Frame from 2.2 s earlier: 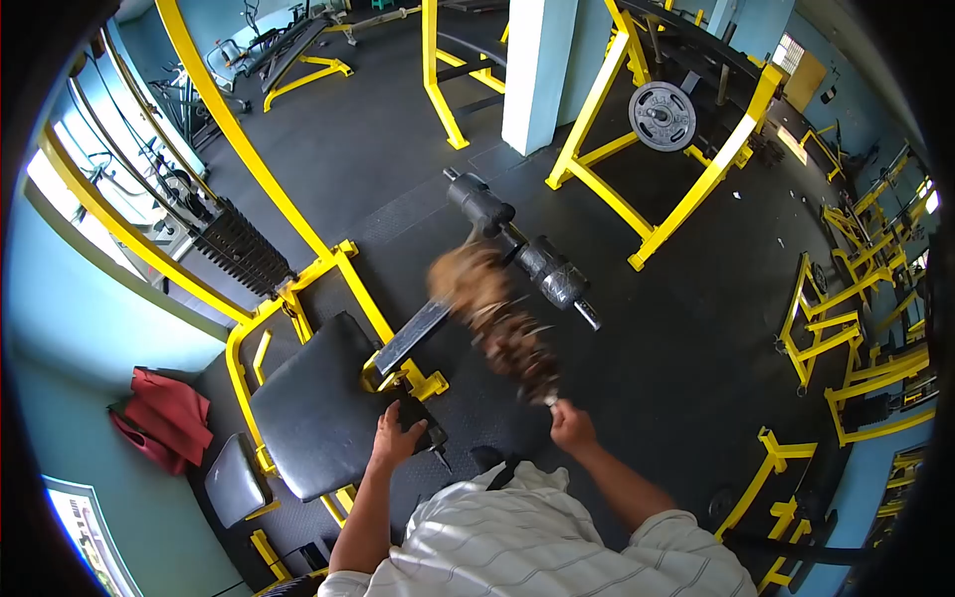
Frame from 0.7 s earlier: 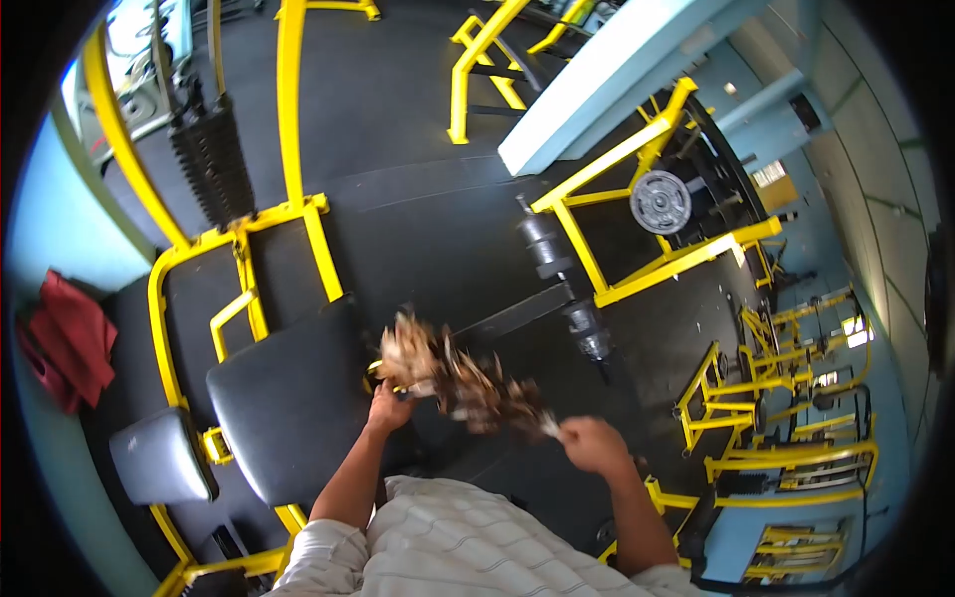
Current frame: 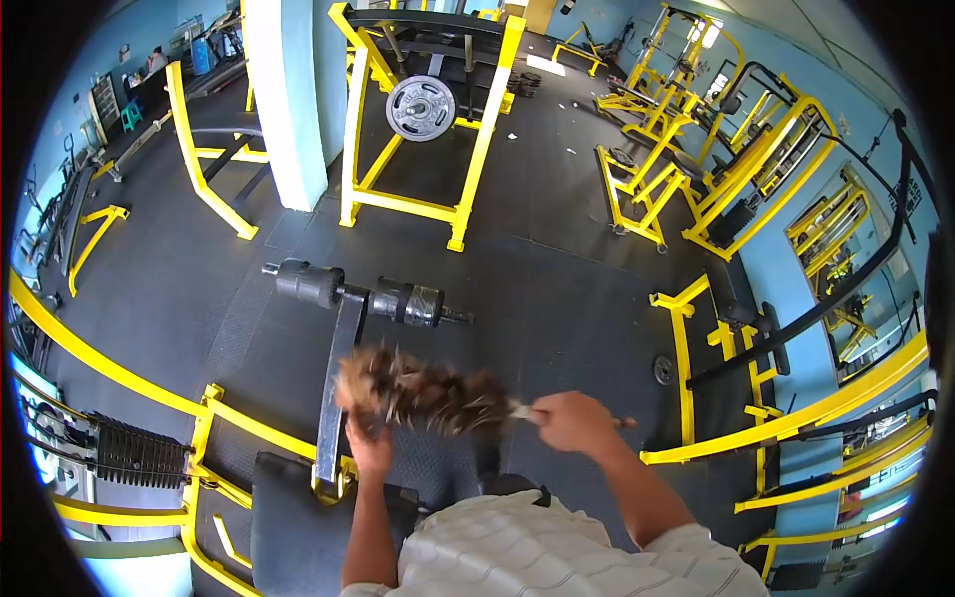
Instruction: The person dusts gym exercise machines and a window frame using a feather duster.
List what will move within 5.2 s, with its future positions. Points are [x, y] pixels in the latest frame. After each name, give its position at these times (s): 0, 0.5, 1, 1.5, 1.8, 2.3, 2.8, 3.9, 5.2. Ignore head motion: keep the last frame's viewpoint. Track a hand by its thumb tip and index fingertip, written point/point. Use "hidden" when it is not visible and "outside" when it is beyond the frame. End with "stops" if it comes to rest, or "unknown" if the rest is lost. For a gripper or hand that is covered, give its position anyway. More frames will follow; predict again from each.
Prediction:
brown feather duster: [440, 400] [478, 275] [410, 278] [338, 242] [303, 228] [250, 266] [289, 274] [255, 399] [168, 511]
left hand: [386, 427]/[356, 405] [414, 301]/[390, 290] [373, 271]/[344, 277] [348, 234]/[321, 244] [335, 235]/[316, 249] [280, 258]/[271, 272] [250, 281]/[252, 300] [245, 365]/[268, 385] [210, 409]/[230, 428]
right hand: [541, 416]/[542, 415] [541, 305]/[538, 309] [481, 290]/[482, 291] [408, 225]/[409, 228] [364, 201]/[364, 204] [294, 211]/[296, 216] [268, 250]/[271, 258] [227, 361]/[232, 362] [162, 459]/[167, 464]

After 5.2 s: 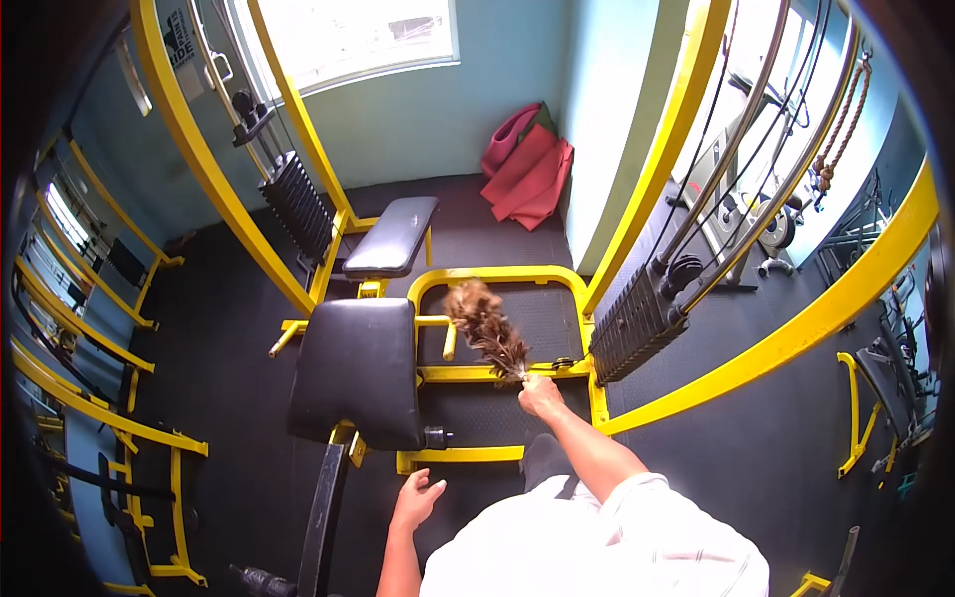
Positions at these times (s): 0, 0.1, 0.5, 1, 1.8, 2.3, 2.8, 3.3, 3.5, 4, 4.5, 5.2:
brown feather duster: [489, 330] [462, 330] [448, 326] [543, 357] [569, 278] [552, 207] [494, 131] [472, 101] [463, 69] [450, 51] [430, 58] [438, 62]
left hand: [443, 485]/[426, 473] [443, 477]/[426, 466] [465, 447]/[449, 437] [455, 483]/[443, 475] [528, 321]/[518, 315] [544, 218]/[537, 225] [458, 149]/[453, 155] [454, 113]/[448, 118] [453, 95]/[446, 100] [431, 75]/[425, 77] [407, 65]/[402, 61] [377, 75]/[371, 71]
right hand: [521, 385]/[521, 381] [516, 382]/[514, 377] [509, 369]/[506, 364] [566, 408]/[566, 412] [581, 337]/[586, 343] [568, 256]/[571, 258] [522, 153]/[522, 159] [503, 115]/[502, 120] [494, 78]/[494, 80] [478, 55]/[477, 56] [460, 53]/[459, 51] [469, 51]/[466, 50]

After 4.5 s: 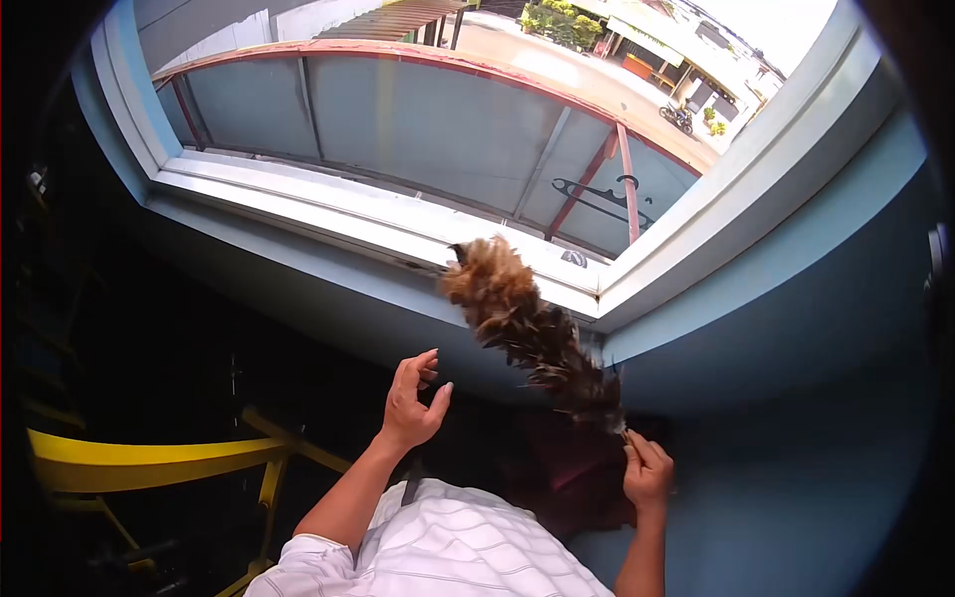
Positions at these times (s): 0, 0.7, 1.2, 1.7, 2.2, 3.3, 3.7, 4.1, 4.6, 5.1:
brown feather duster: [536, 333] [551, 319] [224, 226] [297, 227] [247, 207] [159, 193] [139, 195] [121, 149] hidden hidden
left hand: [447, 388]/[435, 353] [333, 386]/[309, 361] [259, 317]/[236, 298] [205, 284]/[191, 272] [187, 288]/[172, 279] [137, 243]/[126, 242] [133, 241]/[122, 240] [121, 208]/[113, 209] [83, 169]/[74, 170] unknown
right hand: [630, 446]/[633, 433] [653, 411]/[650, 393] [298, 260]/[291, 246] [382, 271]/[373, 253] [323, 243]/[315, 227] [192, 207]/[195, 207] [174, 211]/[177, 212] [148, 190]/[150, 187] [81, 126]/[86, 119] unknown

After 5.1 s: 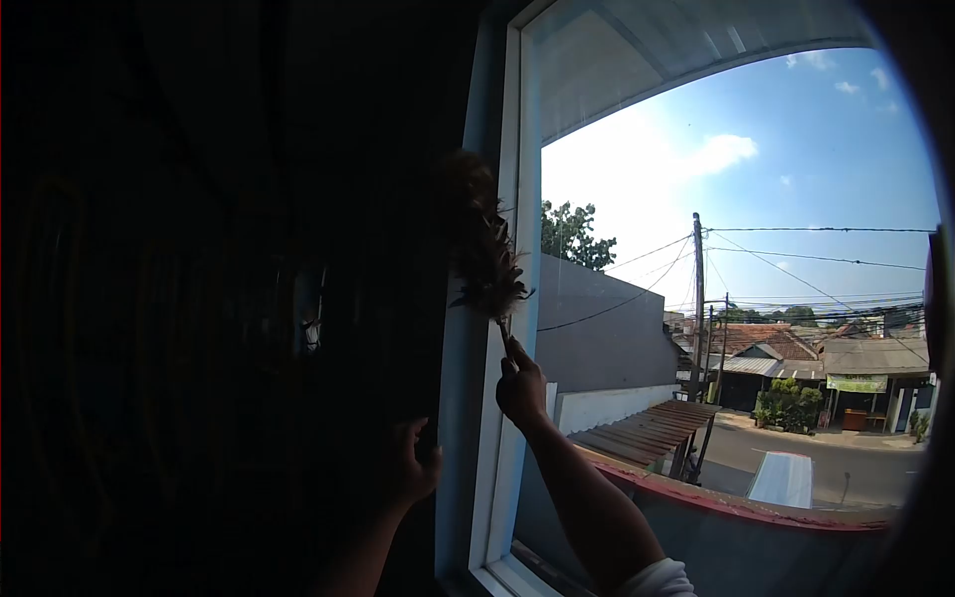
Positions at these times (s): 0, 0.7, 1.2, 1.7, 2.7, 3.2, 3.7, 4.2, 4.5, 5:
brown feather duster: [482, 246] [513, 93] [467, 474] [484, 443] [916, 377] hidden hidden hidden hidden hidden
left hand: [434, 450]/[420, 421] [461, 417]/[442, 385] [430, 410]/[436, 380] [466, 457]/[454, 429] outside/[671, 596] unknown
right hand: [507, 362]/[513, 339] [507, 174]/[518, 145] outside/[471, 576] [496, 580]/[501, 551] unknown

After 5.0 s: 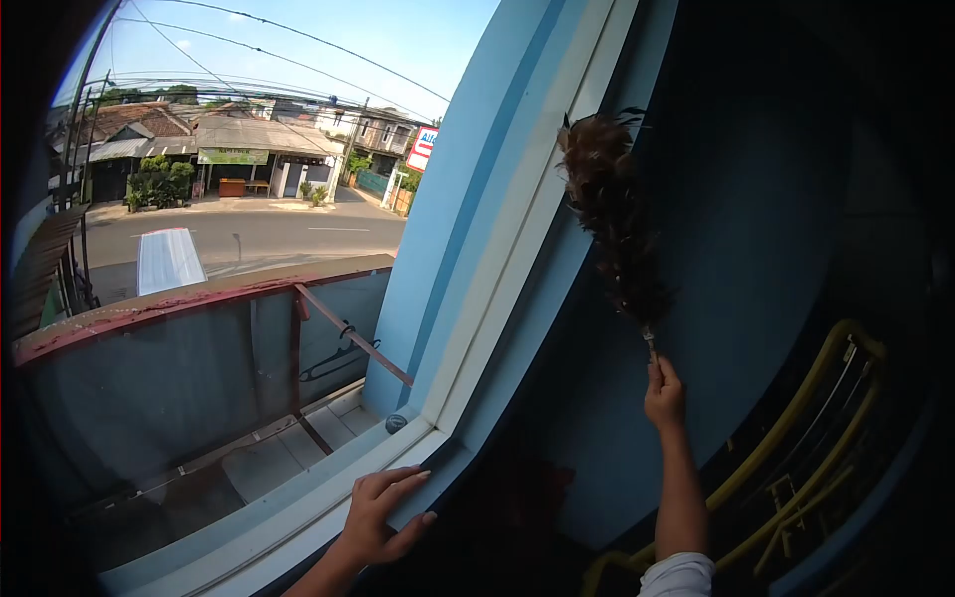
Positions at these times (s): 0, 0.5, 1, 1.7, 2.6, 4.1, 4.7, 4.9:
brown feather duster: [616, 224] [560, 355] [489, 477] [495, 481] [533, 502] [541, 502] [533, 527] [551, 518]
left hand: [427, 518]/[424, 478] [414, 517]/[408, 482] [411, 525]/[403, 496] [418, 543]/[413, 518] [415, 557]/[412, 532] [434, 573]/[432, 550] [480, 566]/[478, 546] [503, 551]/[501, 534]
right hand: [650, 378]/[647, 379] [607, 466]/[608, 465] [558, 550]/[560, 548] [544, 563]/[547, 565] [559, 587]/[560, 591] [620, 525]/[622, 529] [594, 561]/[595, 565] [599, 568]/[598, 571]

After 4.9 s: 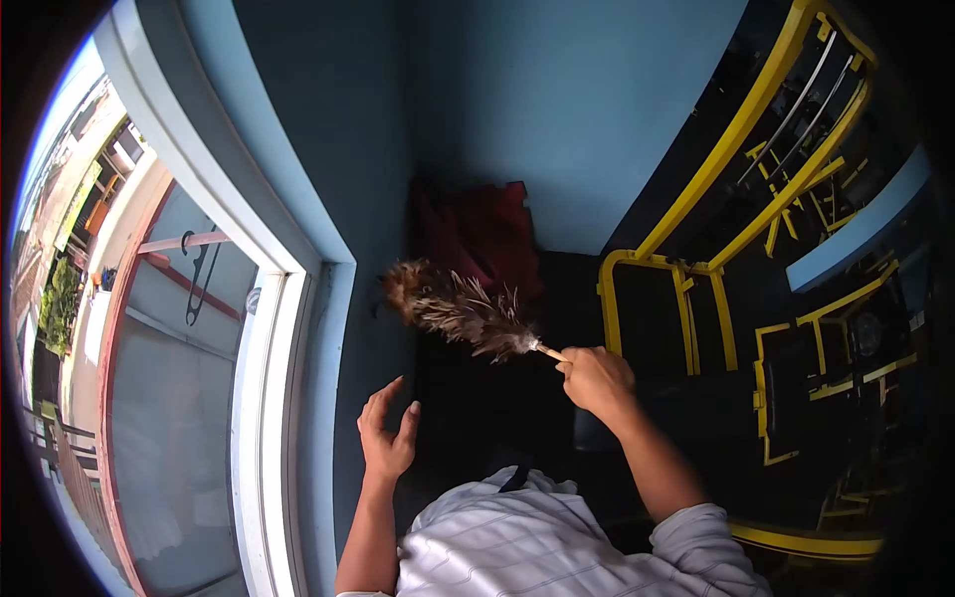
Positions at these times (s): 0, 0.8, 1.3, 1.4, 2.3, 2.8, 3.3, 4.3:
brown feather duster: [466, 313] [561, 255] [640, 249] [665, 245] [767, 241] [806, 248] [822, 262] [816, 219]
left hand: [415, 408]/[400, 384] [566, 255]/[569, 267] [644, 261]/[643, 266] [675, 255]/[676, 256] [779, 246]/[777, 248] [812, 246]/[815, 246] [827, 265]/[831, 268] [823, 225]/[826, 224]
right hand: [566, 367]/[567, 368] [626, 344]/[627, 346] [647, 346]/[648, 355] [655, 342]/[652, 349] [745, 277]/[742, 285] [780, 266]/[778, 273] [813, 291]/[810, 295] [822, 253]/[821, 256]

